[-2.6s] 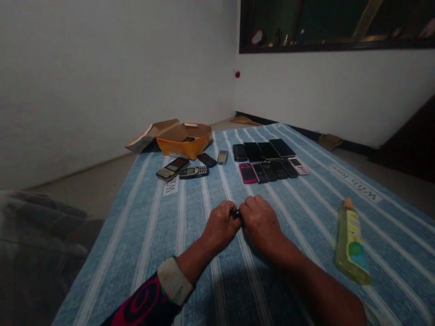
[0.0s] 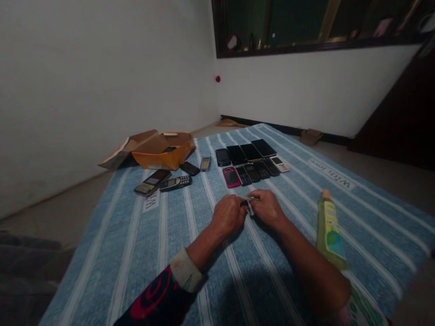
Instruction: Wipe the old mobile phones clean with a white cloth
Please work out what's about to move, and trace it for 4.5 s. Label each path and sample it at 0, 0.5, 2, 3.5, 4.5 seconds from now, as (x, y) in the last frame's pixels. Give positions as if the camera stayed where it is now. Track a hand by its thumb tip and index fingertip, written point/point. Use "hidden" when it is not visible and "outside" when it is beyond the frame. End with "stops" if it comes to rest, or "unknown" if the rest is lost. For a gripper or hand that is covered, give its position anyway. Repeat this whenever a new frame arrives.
black mobile phone: (244, 204) (236, 204) (232, 204) (222, 211) (220, 214)
small white cloth: (250, 206) (245, 203) (245, 203) (233, 215) (233, 213)
left hand: (244, 207)/(244, 210) (238, 207)/(241, 208) (236, 205)/(238, 206) (222, 214)/(226, 211) (217, 219)/(221, 215)
right hand: (251, 201)/(243, 202) (249, 202)/(240, 206) (248, 202)/(237, 202) (239, 210)/(225, 208) (236, 211)/(224, 211)

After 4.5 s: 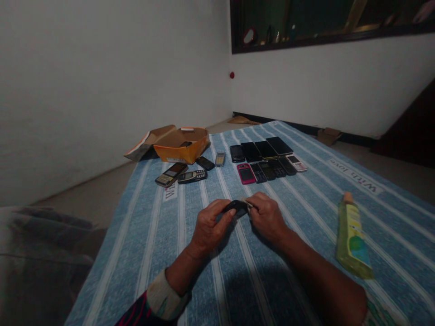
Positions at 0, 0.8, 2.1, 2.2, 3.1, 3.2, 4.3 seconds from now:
black mobile phone: (237, 206) (236, 207) (233, 208) (234, 207) (236, 214) (233, 216) (241, 208)
small white cloth: (249, 207) (246, 207) (251, 208) (251, 207) hidden hidden (257, 194)
left hand: (234, 211)/(238, 208) (234, 211)/(237, 208) (228, 211)/(232, 208) (229, 210)/(234, 207) (234, 218)/(239, 216) stops
right hand: (252, 206)/(240, 205) (251, 206)/(238, 206) (254, 207)/(244, 209) (255, 205)/(245, 207) (243, 209)/(238, 210) (239, 212)/(235, 215) (261, 197)/(252, 196)

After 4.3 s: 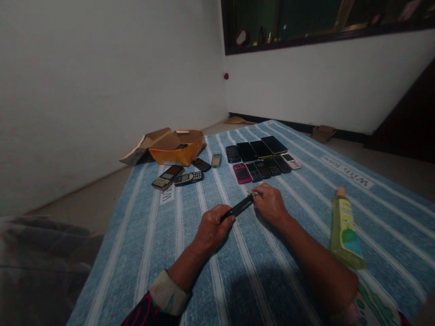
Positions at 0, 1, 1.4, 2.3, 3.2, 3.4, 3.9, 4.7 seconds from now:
black mobile phone: (238, 208) (247, 199) (246, 197) (237, 200) stops
small white cloth: (254, 194) (252, 197) (254, 198) (239, 193) (241, 193) (246, 191) (239, 194) (243, 190)
left hand: (233, 217)/(236, 218) (247, 201)/(246, 207) (247, 199)/(248, 203) (242, 201)/(246, 200) (242, 203)/(246, 200) (243, 203)/(247, 201) (242, 203)/(245, 205) (242, 204)/(245, 204)
right hand: (258, 196)/(249, 196) (256, 198)/(246, 197) (258, 195)/(247, 194) (247, 199)/(237, 198) (245, 198)/(241, 202) (248, 196)/(242, 200) (243, 200)/(238, 202) (249, 197)/(239, 198)

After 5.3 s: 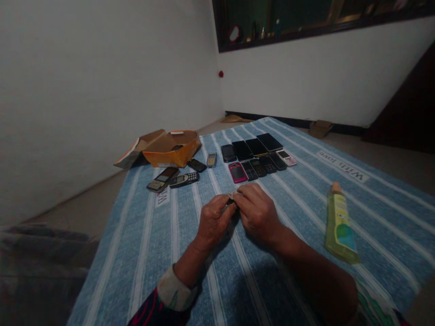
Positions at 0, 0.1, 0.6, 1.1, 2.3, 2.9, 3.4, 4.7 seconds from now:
black mobile phone: (231, 201) (234, 199) (232, 198) (232, 203) (227, 215) (227, 213) stops
small white cloth: (232, 195) (237, 191) (243, 200) (234, 194) (228, 208) hidden hidden (236, 205)
left hand: (235, 203)/(238, 206) (235, 203)/(239, 203) (235, 203)/(236, 204) (236, 206)/(239, 207) (230, 218)/(231, 218) stops
right hand: (239, 200)/(231, 202) (243, 197)/(233, 197) (248, 197)/(235, 191) (240, 200)/(231, 201) (234, 210)/(231, 214) (236, 209)/(232, 215) (238, 208)/(235, 213) (240, 208)/(237, 214)

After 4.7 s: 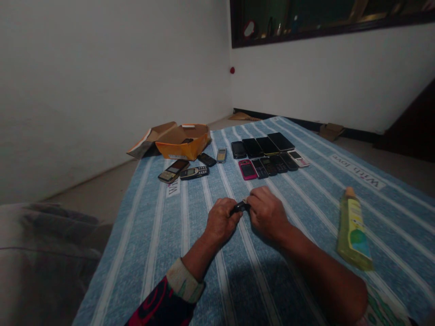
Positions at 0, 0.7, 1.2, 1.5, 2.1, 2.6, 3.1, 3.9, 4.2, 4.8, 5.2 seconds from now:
black mobile phone: (239, 207) (238, 208) (236, 208) (243, 204) (241, 204) (244, 202) (248, 199) (252, 195) stops
small white cloth: (246, 200) hidden hidden hidden hidden hidden (261, 188) hidden hidden hidden hidden
left hand: (238, 213)/(239, 211) (238, 213)/(239, 213) (238, 212)/(239, 214) (239, 213)/(239, 211) (242, 209)/(241, 211) (242, 209)/(241, 212) (246, 205)/(245, 208) (250, 198)/(250, 204) stops
right hand: (250, 203)/(246, 209) (246, 204)/(242, 209) (242, 207)/(239, 211) (255, 197)/(250, 200) (251, 199)/(247, 202) (256, 195)/(250, 198) (264, 191)/(254, 188) (261, 193)/(253, 195) (262, 193)/(252, 193) (260, 193)/(252, 194) (258, 194)/(251, 196)

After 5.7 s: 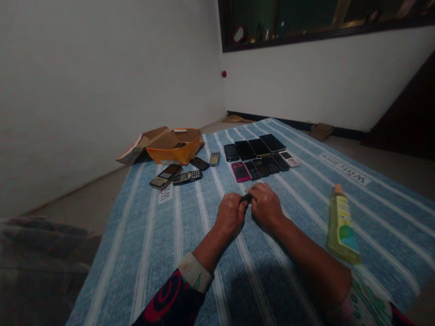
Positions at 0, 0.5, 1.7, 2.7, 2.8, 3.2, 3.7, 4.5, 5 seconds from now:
small white cloth: hidden hidden (251, 197) (252, 205) (254, 204) (254, 205) (255, 205) (255, 201) (254, 194)
left hand: (244, 201)/(245, 206) (244, 201)/(245, 205) (245, 200)/(245, 202) (244, 199)/(245, 197) stops
right hand: (254, 196)/(245, 198) (252, 197)/(244, 199) (257, 195)/(244, 190) (253, 199)/(247, 196) (253, 199)/(247, 195) (253, 196)/(248, 191) (253, 196)/(247, 190) (253, 194)/(248, 188) (258, 191)/(248, 185)

